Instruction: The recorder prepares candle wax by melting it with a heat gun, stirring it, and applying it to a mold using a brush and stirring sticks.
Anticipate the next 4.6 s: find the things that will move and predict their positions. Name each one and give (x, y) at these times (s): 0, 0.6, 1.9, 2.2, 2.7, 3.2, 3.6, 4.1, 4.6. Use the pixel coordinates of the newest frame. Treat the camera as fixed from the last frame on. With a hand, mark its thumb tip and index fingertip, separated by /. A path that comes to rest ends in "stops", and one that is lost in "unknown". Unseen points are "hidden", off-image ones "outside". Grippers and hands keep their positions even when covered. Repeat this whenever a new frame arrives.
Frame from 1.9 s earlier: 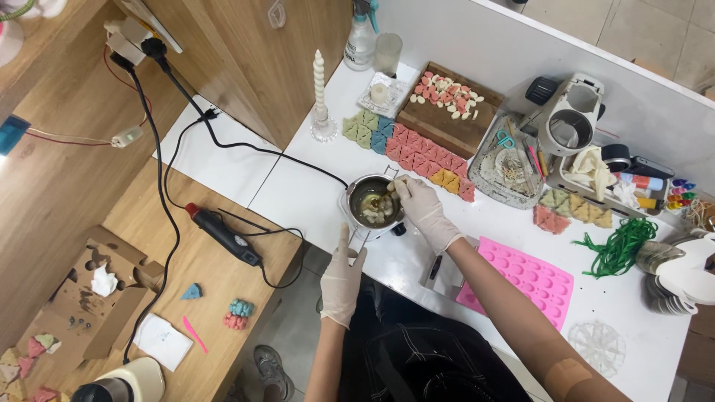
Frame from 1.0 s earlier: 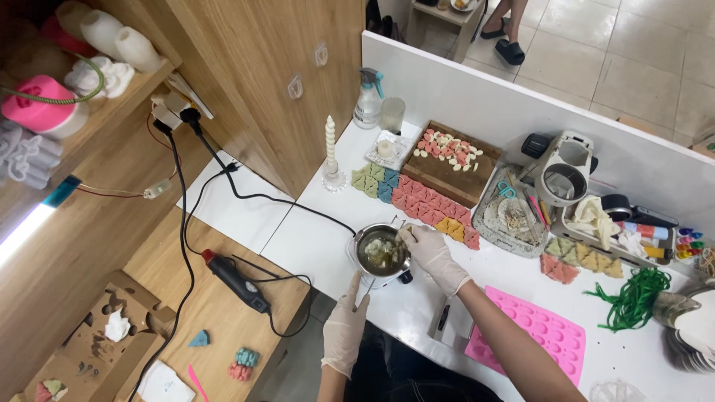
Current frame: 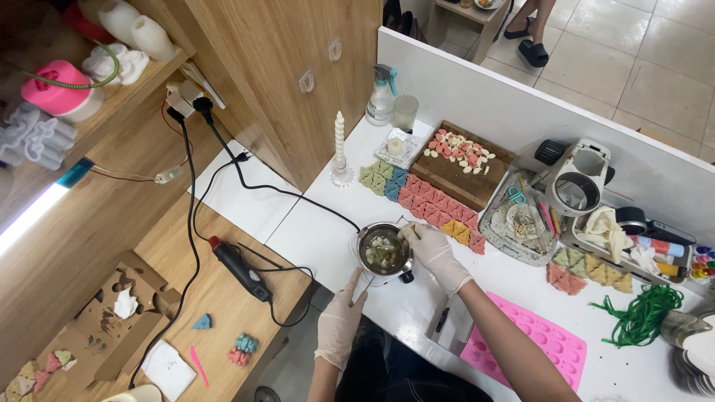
white twisted candle in glass holder: (340, 150) (340, 150) (340, 150) (340, 150) (339, 145) (366, 108) (426, 90) (444, 85) (438, 84)
left hand: (364, 295)/(356, 265) (363, 295)/(354, 265) (330, 225)/(315, 214) (340, 193)/(321, 183) (344, 170)/(332, 159) (371, 145)/(364, 134) (427, 128)/(419, 123) (434, 124)/(429, 115) (434, 124)/(429, 117)
right hand: (403, 230)/(399, 237) (404, 229)/(399, 237) (481, 249)/(479, 237) (492, 257)/(492, 244) (492, 280)/(498, 266) (511, 295)/(515, 283) (525, 315)/(531, 304) (529, 344)/(538, 331) (524, 336)/(531, 325)

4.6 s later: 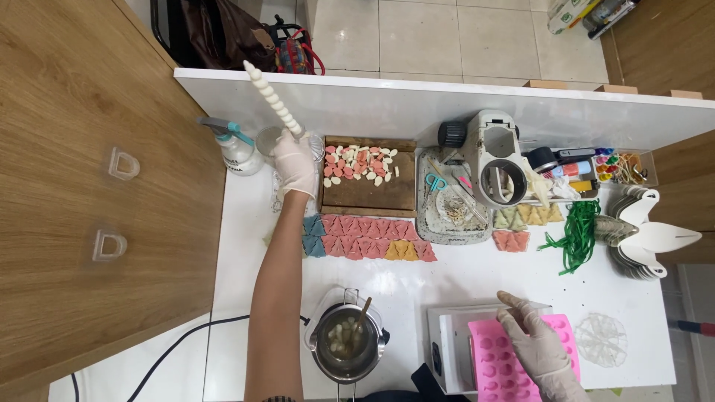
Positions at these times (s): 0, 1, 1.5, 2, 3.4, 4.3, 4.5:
left hand: (305, 135)/(295, 130) (302, 134)/(289, 135) (302, 136)/(290, 137) (299, 141)/(286, 137) (300, 132)/(273, 117) (299, 124)/(282, 104) (299, 130)/(281, 110)
right hand: (501, 318)/(500, 298) (397, 211)/(395, 207) (392, 216)/(394, 200) (390, 215)/(397, 200) (419, 243)/(429, 226) (414, 248)/(423, 231) (414, 249)/(423, 232)

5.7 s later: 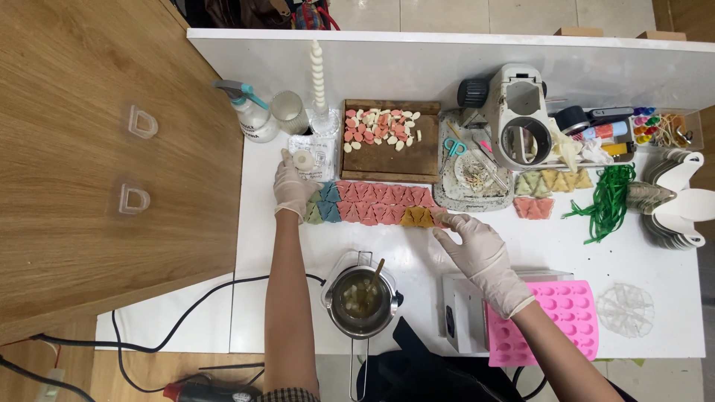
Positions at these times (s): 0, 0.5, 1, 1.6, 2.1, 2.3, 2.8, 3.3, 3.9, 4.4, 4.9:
left hand: (323, 187)/(282, 148) (325, 185)/(278, 147) (283, 190)/(266, 176) (313, 223)/(279, 200) (492, 303)/(463, 274) (561, 332)/(534, 299) (577, 323)/(564, 289) (583, 332)/(567, 297) (579, 332)/(562, 297) stops
right hand: (436, 233)/(439, 217) (442, 234)/(444, 220) (477, 259)/(478, 242) (513, 282)/(509, 267) (635, 287)/(625, 270) (650, 290)/(636, 270) (602, 303)/(591, 277) (551, 223)/(557, 196) (533, 211)/(541, 191) (530, 208)/(536, 186) (531, 207)/(534, 186)

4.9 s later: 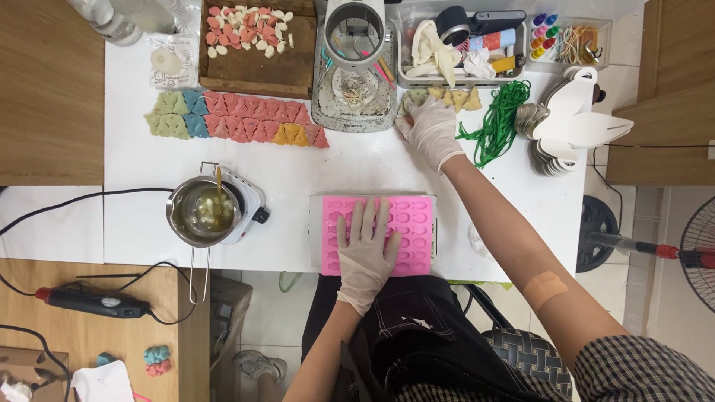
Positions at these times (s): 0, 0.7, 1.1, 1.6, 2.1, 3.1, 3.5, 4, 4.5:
pale green tree-shaped wax piece: (419, 97) hidden hidden (425, 104) (422, 106) (380, 179) (374, 199) (382, 187) (380, 181)
left hand: (397, 235)/(383, 203) (399, 233)/(384, 201) (402, 233)/(386, 201) (400, 234)/(385, 202) (401, 234)/(386, 206) (383, 203)/(363, 157) (361, 199)/(365, 169) (377, 200)/(366, 168) (370, 188)/(366, 161)
right hand: (399, 120)/(408, 99) (416, 96)/(422, 98) (427, 90)/(429, 94) (423, 106)/(427, 103) (418, 113)/(426, 112) (406, 189)/(403, 173) (386, 198)/(385, 171) (384, 202)/(384, 176) (383, 194)/(383, 171)

